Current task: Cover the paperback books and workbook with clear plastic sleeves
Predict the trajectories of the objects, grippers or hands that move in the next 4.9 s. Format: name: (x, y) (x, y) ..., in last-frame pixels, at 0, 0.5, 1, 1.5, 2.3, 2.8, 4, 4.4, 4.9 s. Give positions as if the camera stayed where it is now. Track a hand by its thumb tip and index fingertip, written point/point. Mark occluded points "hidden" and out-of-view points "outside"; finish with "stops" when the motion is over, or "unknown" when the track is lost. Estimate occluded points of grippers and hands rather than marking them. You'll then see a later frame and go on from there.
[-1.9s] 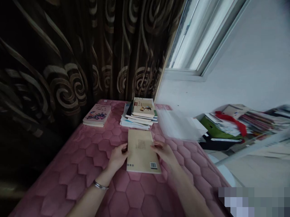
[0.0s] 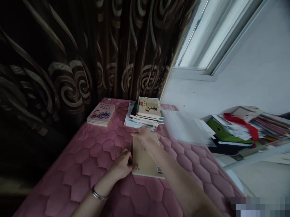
beige paperback book with illustrated cover: (147, 153) (147, 152) (146, 152) (147, 153) (147, 151) (148, 152) (145, 152) (139, 152) (140, 152)
left hand: (134, 165)/(131, 163) (134, 166)/(132, 153) (140, 138)/(143, 131) (138, 138)/(140, 130) (142, 169)/(145, 151) (134, 171)/(140, 154) (139, 147)/(137, 147) (157, 163)/(159, 160) (130, 138)/(129, 141)
right hand: (131, 134)/(137, 134) (138, 145)/(137, 140) (140, 149)/(139, 140) (148, 138)/(150, 132) (145, 162)/(147, 149) (166, 173)/(159, 163) (150, 157)/(147, 157) (149, 143)/(145, 147) (150, 150)/(148, 146)

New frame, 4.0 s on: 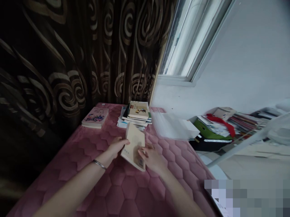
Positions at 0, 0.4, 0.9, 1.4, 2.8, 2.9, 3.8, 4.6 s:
left hand: (129, 143)/(127, 143) (144, 154)/(145, 152) (122, 137)/(121, 140) (124, 134)/(124, 134) (130, 137)/(130, 130) (130, 137)/(129, 130) (124, 147)/(123, 138) (122, 149)/(127, 149)
right hand: (138, 150)/(137, 152) (137, 139)/(134, 143) (138, 144)/(137, 142) (143, 140)/(140, 140) (138, 137)/(138, 132) (140, 138)/(140, 132) (146, 146)/(142, 141) (149, 150)/(147, 152)

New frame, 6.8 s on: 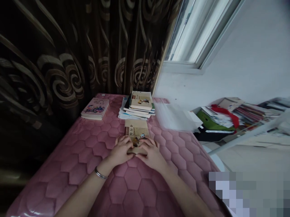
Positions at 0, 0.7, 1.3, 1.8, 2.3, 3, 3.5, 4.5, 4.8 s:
left hand: (132, 155)/(133, 150) (125, 154)/(130, 149) (125, 153)/(131, 150) (122, 150)/(128, 148) (116, 137)/(119, 133) (115, 142)/(121, 133) (121, 149)/(123, 136) (121, 146)/(123, 139) (122, 147)/(124, 140)
right hand: (137, 155)/(139, 149) (150, 155)/(145, 149) (153, 150)/(145, 145) (143, 123)/(143, 123) unknown

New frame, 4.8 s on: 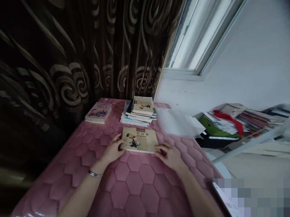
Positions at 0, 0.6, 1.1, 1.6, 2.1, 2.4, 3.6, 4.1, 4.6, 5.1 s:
left hand: (124, 151)/(126, 144) (130, 150)/(131, 147) (121, 149)/(123, 146) (132, 155)/(137, 146) (124, 151)/(131, 146) (119, 149)/(126, 144) (121, 149)/(123, 147) (110, 133)/(109, 136) (146, 159)/(146, 158) (142, 155)/(143, 153)
right hand: (156, 151)/(154, 148) (147, 151)/(147, 147) (158, 152)/(155, 148) (148, 158)/(143, 148) (152, 154)/(148, 150) (156, 152)/(152, 150) (158, 152)/(156, 149) (152, 135)/(150, 134) (144, 132)/(143, 129) (144, 131)/(142, 130)

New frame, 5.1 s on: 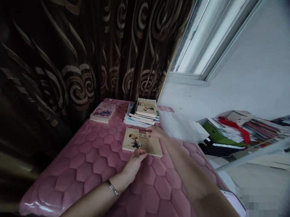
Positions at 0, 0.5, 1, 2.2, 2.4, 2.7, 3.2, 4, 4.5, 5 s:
beige paperback book with illustrated cover: (142, 142) (142, 142) (147, 138) (142, 142) stops
left hand: (145, 155)/(145, 153) (148, 158)/(147, 154) (139, 148)/(140, 147) (134, 139)/(132, 140) (133, 139)/(132, 139) (133, 138)/(130, 134) (133, 141)/(131, 133) (133, 150)/(134, 150) (138, 159)/(139, 158) (131, 156)/(133, 151)
right hand: (146, 133)/(145, 132) (147, 132)/(147, 134) (153, 130)/(153, 131) (153, 145)/(152, 146) (153, 144)/(151, 143) (152, 144)/(153, 141) (153, 145)/(154, 142) (153, 144)/(153, 141) (141, 157)/(142, 156) (151, 158)/(151, 157)

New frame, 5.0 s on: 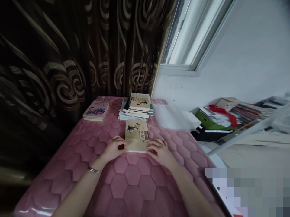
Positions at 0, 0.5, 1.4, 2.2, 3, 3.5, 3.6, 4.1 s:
left hand: (127, 151)/(128, 146) (128, 152)/(131, 146) (126, 151)/(127, 148) (133, 156)/(132, 148) (121, 142)/(125, 141) (118, 127)/(124, 125) (117, 128)/(123, 124) (120, 137)/(122, 133)
right hand: (147, 151)/(146, 150) (148, 152)/(145, 149) (151, 150)/(147, 147) (143, 126)/(141, 124) (146, 130)/(149, 132) (151, 134)/(153, 140) stops

